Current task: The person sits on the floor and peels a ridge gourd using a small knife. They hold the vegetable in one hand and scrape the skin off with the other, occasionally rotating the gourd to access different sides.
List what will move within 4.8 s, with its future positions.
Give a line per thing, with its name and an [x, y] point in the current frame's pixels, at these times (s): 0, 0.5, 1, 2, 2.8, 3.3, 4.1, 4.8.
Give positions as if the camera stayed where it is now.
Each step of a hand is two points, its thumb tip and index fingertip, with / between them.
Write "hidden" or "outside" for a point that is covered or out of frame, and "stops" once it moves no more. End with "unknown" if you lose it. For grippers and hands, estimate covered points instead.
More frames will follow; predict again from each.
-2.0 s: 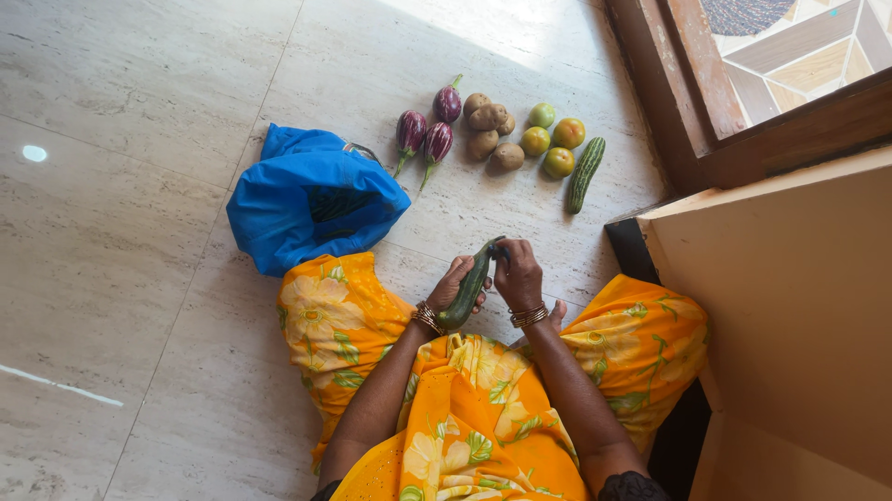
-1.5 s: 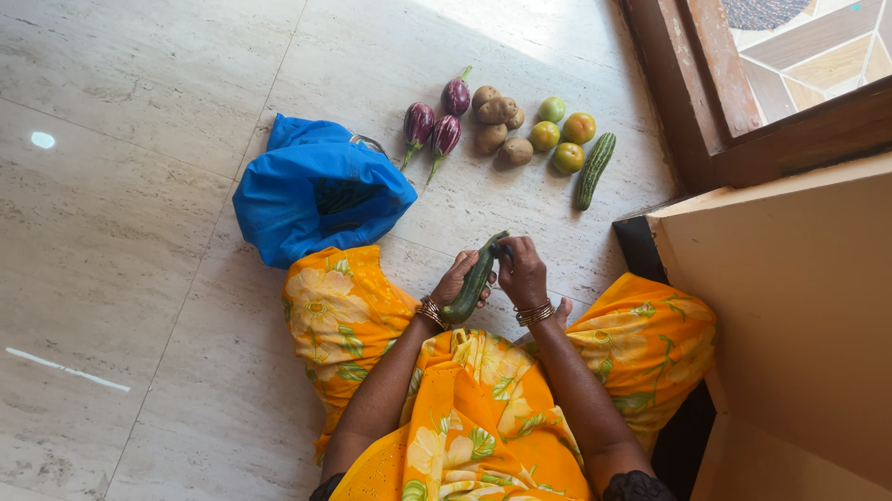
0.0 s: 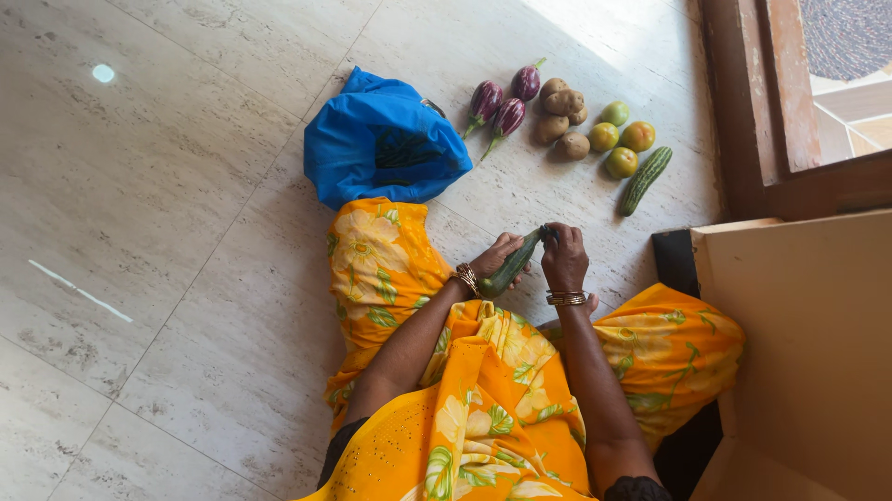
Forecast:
small dark knife: [549, 235] [537, 250] [544, 253] [557, 229] [551, 232] stops
left hand: [518, 237]/[520, 242] [520, 241]/[521, 245] [523, 242]/[523, 245] [532, 225]/[535, 229] [534, 229]/[535, 233] stops
right hand: [548, 236]/[549, 226] [539, 252]/[541, 244] [549, 251]/[549, 244] [557, 229]/[557, 222] [551, 232]/[551, 227] stops

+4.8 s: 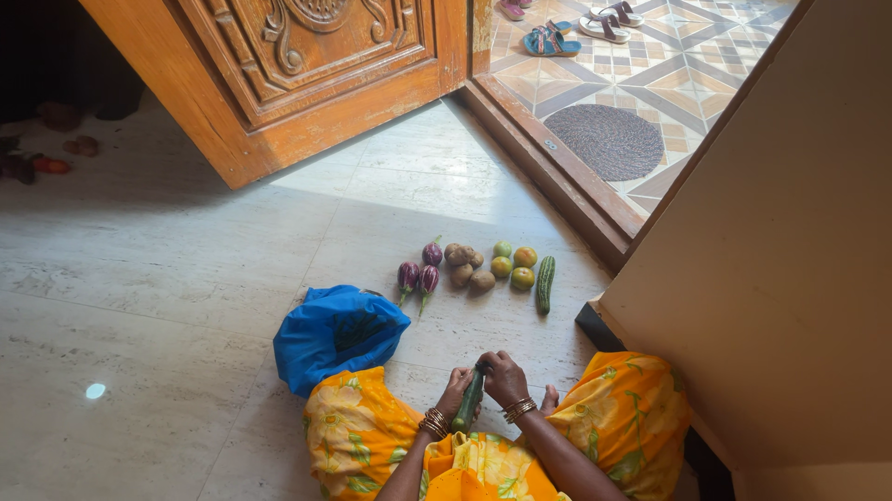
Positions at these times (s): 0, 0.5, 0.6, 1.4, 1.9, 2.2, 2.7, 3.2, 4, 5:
dark green gourd: [471, 397] [471, 396] [472, 397] [473, 399] [473, 400] [473, 401] [470, 405] [473, 416] stops
small dark knife: [484, 366] [486, 364] [484, 366] [485, 368] [485, 371] [487, 370] [481, 377] [490, 381] stops
left hand: [471, 367]/[475, 370] [472, 369]/[475, 372] [472, 369]/[475, 371] [476, 371]/[478, 373] [475, 371]/[477, 374] [475, 374]/[477, 375] [468, 380]/[472, 379] [471, 388]/[476, 390] stops
right hand: [483, 367]/[482, 362] [487, 364]/[484, 360] [485, 366]/[482, 361] [486, 369]/[484, 363] [485, 373]/[483, 367] [488, 370]/[484, 364] [485, 380]/[480, 373] [490, 382]/[486, 374] [489, 386]/[488, 379] [492, 379]/[491, 372]

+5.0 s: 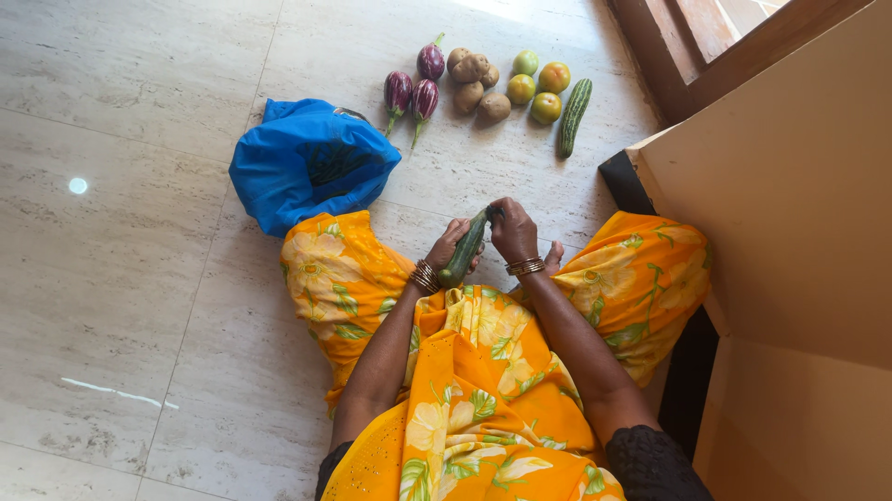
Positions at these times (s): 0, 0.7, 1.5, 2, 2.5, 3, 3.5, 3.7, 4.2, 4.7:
dark green gourd: [467, 248] [466, 248] [455, 234] [443, 228] [445, 229] [465, 245] [472, 245] [467, 241] [468, 241] [458, 235]
small dark knife: [493, 213] [490, 215] [461, 239] [454, 260] [456, 255] hidden hidden hidden hidden hidden
left hand: [465, 223]/[474, 226] [465, 224]/[476, 225] [442, 213]/[458, 206] [426, 210]/[434, 200] [427, 214]/[441, 208] [453, 227]/[465, 223] [466, 231]/[480, 224] [462, 223]/[475, 217] [460, 225]/[475, 218] [449, 220]/[463, 211]
right hand: [494, 212]/[494, 205] [492, 217]/[489, 206] [467, 249]/[456, 236] [456, 263]/[450, 254] [464, 259]/[455, 250] [481, 240]/[472, 227] [490, 223]/[489, 214] [478, 240]/[474, 230] [485, 208]/[482, 199] [463, 264]/[457, 254]

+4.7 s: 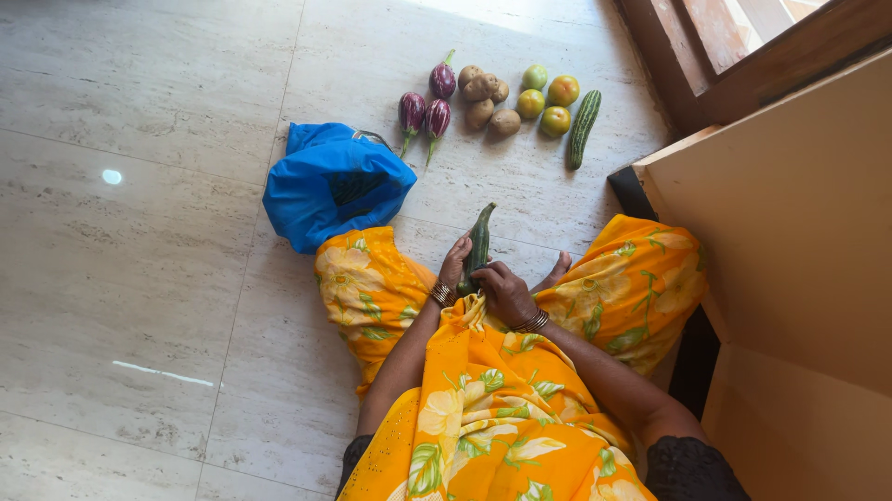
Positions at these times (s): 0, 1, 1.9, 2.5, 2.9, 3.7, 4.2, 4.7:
dark green gourd: [477, 249] [487, 257] [467, 240] [467, 241] [477, 250] [486, 258] [473, 243] [460, 240]
left hand: [468, 234]/[480, 225] [475, 245]/[496, 249] [456, 232]/[467, 224] [453, 233]/[462, 220] [468, 238]/[478, 226] [481, 244]/[495, 235] [464, 234]/[474, 223] [443, 230]/[460, 223]
right hand: [482, 283]/[476, 274] [509, 224]/[507, 215] [481, 274]/[475, 266] [483, 280]/[477, 269] [493, 257]/[487, 248] [501, 231]/[496, 224] [489, 256]/[482, 249] [470, 284]/[464, 273]

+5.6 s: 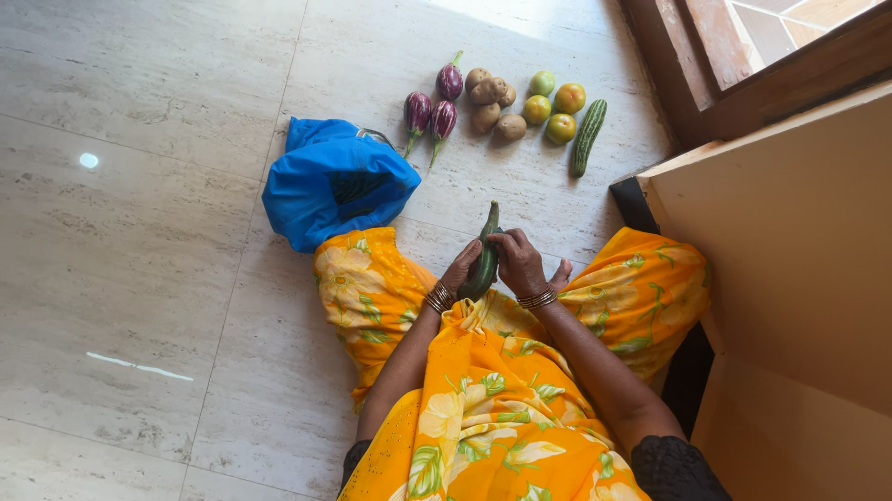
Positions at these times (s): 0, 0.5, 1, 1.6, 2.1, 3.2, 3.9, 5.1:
dark green gourd: [485, 255] [488, 256] [488, 256] [479, 249] [474, 232] [473, 243] stops
left hand: [476, 242]/[491, 240] [480, 244]/[495, 239] [480, 243]/[495, 242] [470, 234]/[485, 230] [460, 221]/[479, 219] [464, 219]/[482, 217] [462, 222]/[480, 223] [456, 218]/[477, 217]
right hand: [498, 245]/[492, 237] [501, 227]/[497, 216] [500, 219]/[496, 213] [488, 247]/[481, 239] [487, 274]/[472, 261] [485, 238]/[478, 226] [478, 228]/[473, 219] [484, 261]/[473, 251]

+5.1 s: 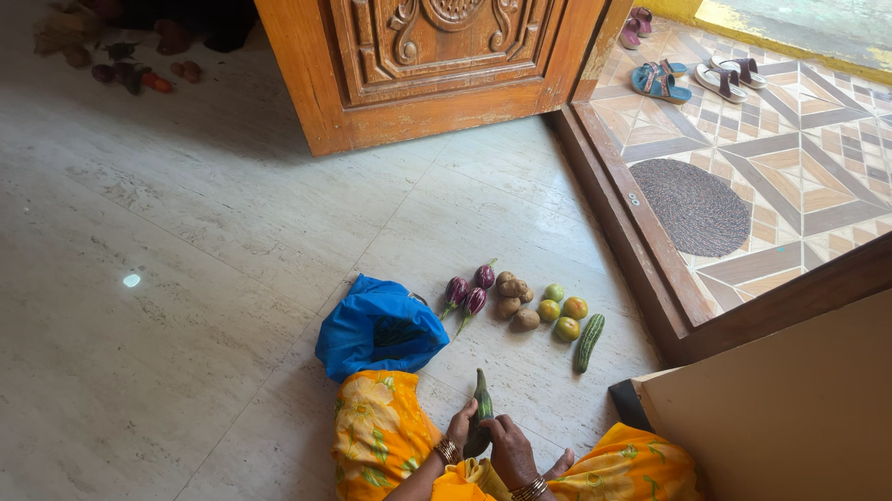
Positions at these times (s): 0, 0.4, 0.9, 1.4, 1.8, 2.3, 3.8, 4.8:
dark green gourd: [481, 413] [488, 418] [494, 427] stops
left hand: [476, 389]/[495, 393] [486, 392]/[502, 395] [495, 398]/[512, 404] [495, 399]/[514, 404] [502, 402]/[520, 405] [504, 403]/[521, 400] [504, 403]/[520, 399] [498, 401]/[514, 395]
right hand: [494, 438]/[485, 425] [496, 406]/[493, 393] [502, 410]/[499, 395] [507, 399]/[500, 390] [513, 398]/[508, 385] stops

